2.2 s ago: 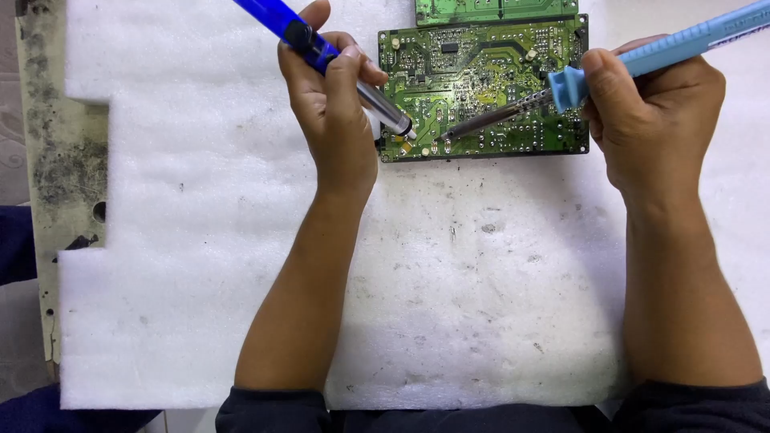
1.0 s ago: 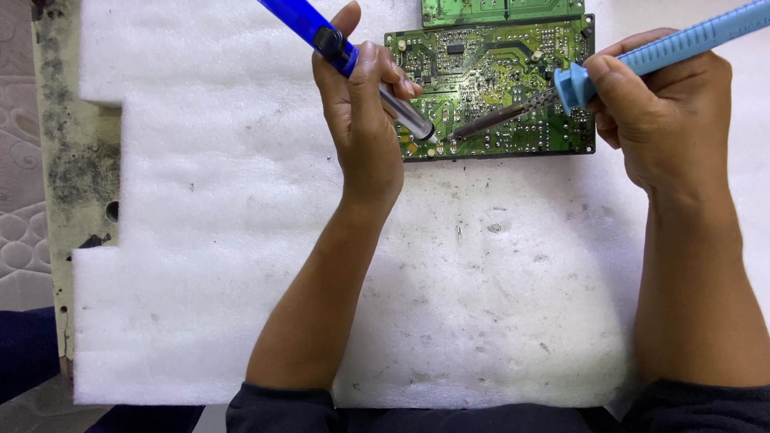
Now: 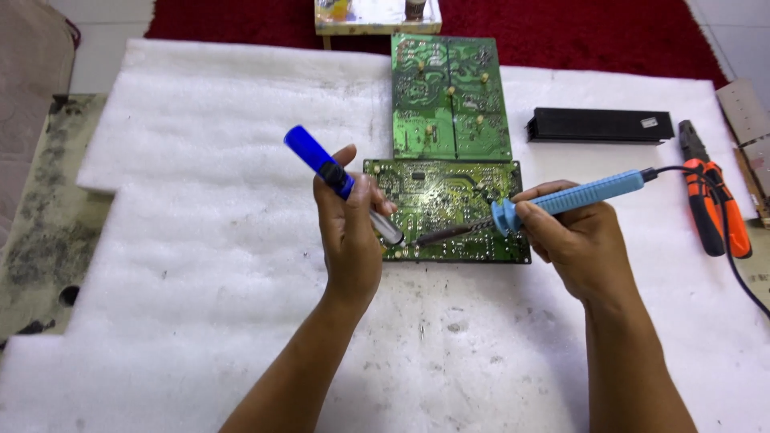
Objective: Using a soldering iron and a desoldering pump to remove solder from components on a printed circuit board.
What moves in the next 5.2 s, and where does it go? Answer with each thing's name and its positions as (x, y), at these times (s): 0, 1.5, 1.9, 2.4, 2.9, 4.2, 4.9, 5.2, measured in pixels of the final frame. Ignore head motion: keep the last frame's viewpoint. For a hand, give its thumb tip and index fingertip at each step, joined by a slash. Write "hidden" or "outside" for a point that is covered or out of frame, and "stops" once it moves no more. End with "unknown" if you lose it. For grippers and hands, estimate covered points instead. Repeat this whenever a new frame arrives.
blue and silver desoldering pump: (343, 184) (298, 185) (295, 189) (303, 188) (304, 187) (319, 186) (331, 189) (365, 192)
light blue soldering iron: (539, 207) (551, 208) (555, 225) (546, 262) (546, 263) (541, 232) (557, 220) (569, 214)
left hand: (362, 184)/(356, 154) (285, 166)/(295, 129) (262, 167)/(293, 152) (279, 169)/(294, 157) (283, 169)/(297, 154) (334, 180)/(322, 155) (345, 182)/(339, 160) (386, 195)/(382, 168)
right hand: (521, 208)/(514, 207) (536, 193)/(530, 207) (532, 212)/(530, 221) (509, 250)/(517, 244) (505, 252)/(515, 244) (510, 222)/(515, 224) (529, 210)/(530, 213) (553, 197)/(554, 207)

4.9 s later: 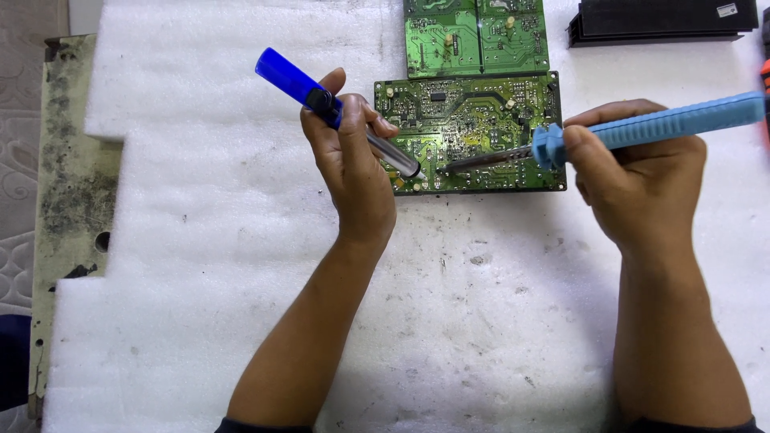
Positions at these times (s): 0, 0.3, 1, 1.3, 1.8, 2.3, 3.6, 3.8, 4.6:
blue and silver desoldering pump: (336, 114) (372, 114) (311, 115) (306, 113) (324, 104) (315, 97) (341, 105) (341, 102) (339, 98)
light blue soldering iron: (602, 136) (617, 127) (591, 126) (589, 127) (579, 118) (571, 109) (587, 130) (588, 130) (583, 165)
left hand: (350, 105)/(342, 79) (396, 115)/(391, 83) (294, 96)/(306, 51) (290, 94)/(302, 58) (348, 102)/(337, 73) (328, 85)/(312, 51) (363, 101)/(353, 67) (361, 99)/(353, 64) (361, 97)/(352, 60)
right hand: (567, 126)/(569, 130) (599, 108)/(598, 120) (568, 109)/(568, 122) (568, 110)/(565, 123) (559, 105)/(564, 117) (554, 99)/(553, 110) (562, 110)/(568, 134) (566, 108)/(570, 134) (543, 147)/(577, 166)

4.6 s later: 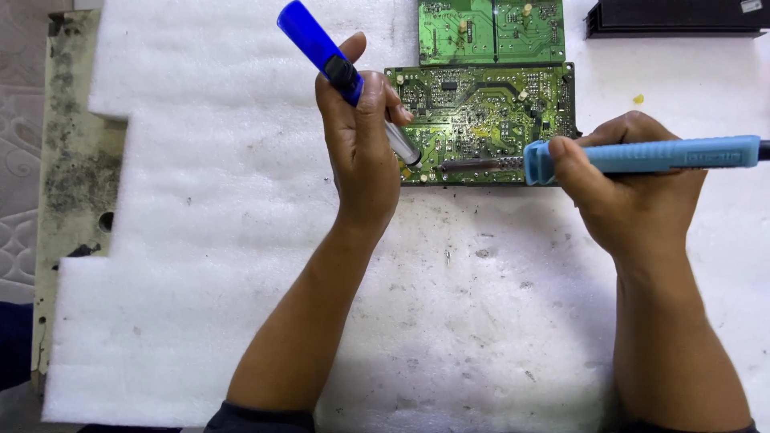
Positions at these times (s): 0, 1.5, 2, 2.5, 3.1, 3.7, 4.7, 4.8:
blue and silver desoldering pump: (349, 85) (356, 96) (379, 96) (331, 120) (317, 97) (307, 97) (321, 95) (325, 97)
light blue soldering iron: (596, 159) (591, 168) (689, 108) (631, 117) (602, 139) (599, 163) (551, 224) (544, 230)
left hand: (372, 84)/(363, 46) (376, 91)/(366, 53) (400, 98)/(398, 59) (259, 102)/(370, 156) (298, 77)/(319, 42) (275, 74)/(306, 50) (295, 77)/(326, 57) (303, 79)/(330, 60)
right hand: (555, 140)/(589, 160) (553, 166)/(566, 167) (677, 91)/(685, 95) (626, 86)/(600, 116) (584, 117)/(573, 131) (570, 141)/(569, 152) (498, 200)/(523, 191) (490, 205)/(511, 197)

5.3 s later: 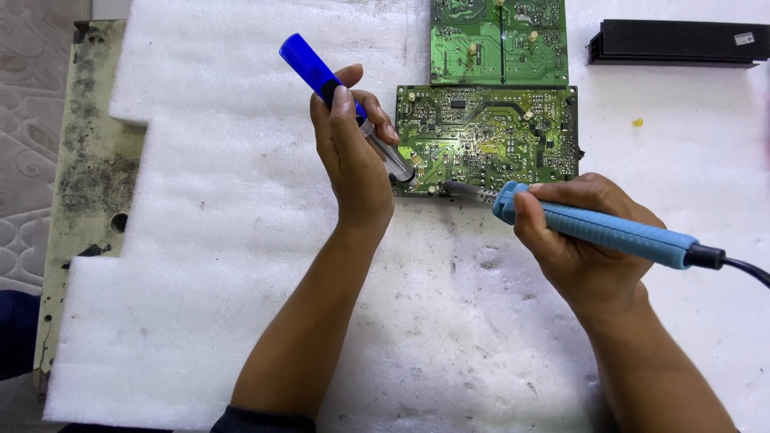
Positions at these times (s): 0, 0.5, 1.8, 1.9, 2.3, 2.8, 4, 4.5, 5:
blue and silver desoldering pump: (353, 111) (356, 110) (345, 100) (346, 101) (353, 100) (348, 91) (361, 99) (361, 101) (370, 105)
light blue soldering iron: (565, 220) (579, 197) (588, 130) stops
left hand: (341, 95)/(361, 77) (356, 96)/(364, 74) (358, 92)/(361, 69) (359, 92)/(360, 67) (377, 96)/(358, 68) (369, 85)/(352, 50) (376, 96)/(374, 63) (375, 97)/(373, 64) (384, 104)/(382, 69)
right hand: (517, 194)/(538, 190) (534, 173)/(553, 175) (587, 103)/(571, 124) (585, 102)/(569, 124) (572, 105)/(568, 131) (569, 109)/(566, 140) (568, 112)/(568, 140) (568, 112)/(567, 140) (571, 112)/(570, 133)

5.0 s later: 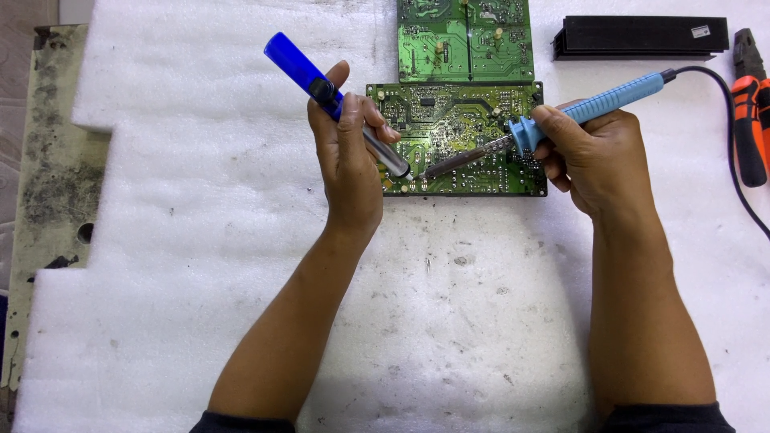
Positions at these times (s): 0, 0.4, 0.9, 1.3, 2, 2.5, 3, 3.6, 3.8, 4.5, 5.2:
blue and silver desoldering pump: (336, 106) (385, 115) (299, 116) (292, 105) (303, 104) (316, 104) (312, 100) (316, 101) (322, 103) (330, 105) (336, 106)
light blue soldering iron: (550, 124) (622, 104) (561, 127) (566, 130) (556, 134) (563, 144) (556, 139) stops
left hand: (349, 104)/(347, 69) (410, 129)/(413, 96) (269, 81)/(339, 105) (266, 81)/(290, 40) (281, 81)/(310, 59) (306, 87)/(323, 63) (319, 85)/(325, 66) (324, 86)/(328, 65) (333, 90)/(337, 65) (350, 98)/(349, 70) (359, 102)/(356, 73)
right hand: (536, 107)/(537, 128) (637, 68)/(621, 125) (553, 102)/(548, 132) (558, 104)/(551, 132) (548, 110)/(540, 137) (541, 127)/(547, 149) (540, 112)/(553, 147) (535, 114)/(554, 150) (535, 120)/(548, 152) (528, 125)/(545, 152) (527, 130)/(545, 153)

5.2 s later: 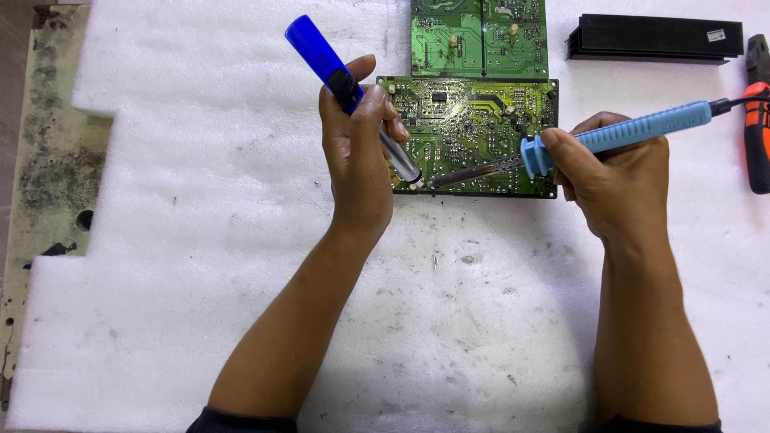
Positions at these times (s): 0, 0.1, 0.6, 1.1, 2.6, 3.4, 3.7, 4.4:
blue and silver desoldering pump: (351, 99) (352, 100) (391, 106) (322, 126) (380, 107) (382, 100) (377, 99) (380, 106)
light blue soldering iron: (571, 146) (572, 146) (648, 121) (608, 139) (591, 155) stops
left hand: (375, 96)/(372, 65) (377, 97)/(373, 66) (420, 118)/(416, 82) (254, 90)/(359, 172) (411, 120)/(405, 78) (408, 105)/(403, 65) (405, 106)/(399, 65) (409, 111)/(403, 72)
right hand: (542, 130)/(560, 154) (544, 131)/(559, 154) (655, 95)/(655, 119) (601, 110)/(604, 140) (563, 137)/(581, 172) (559, 141)/(583, 175) stops

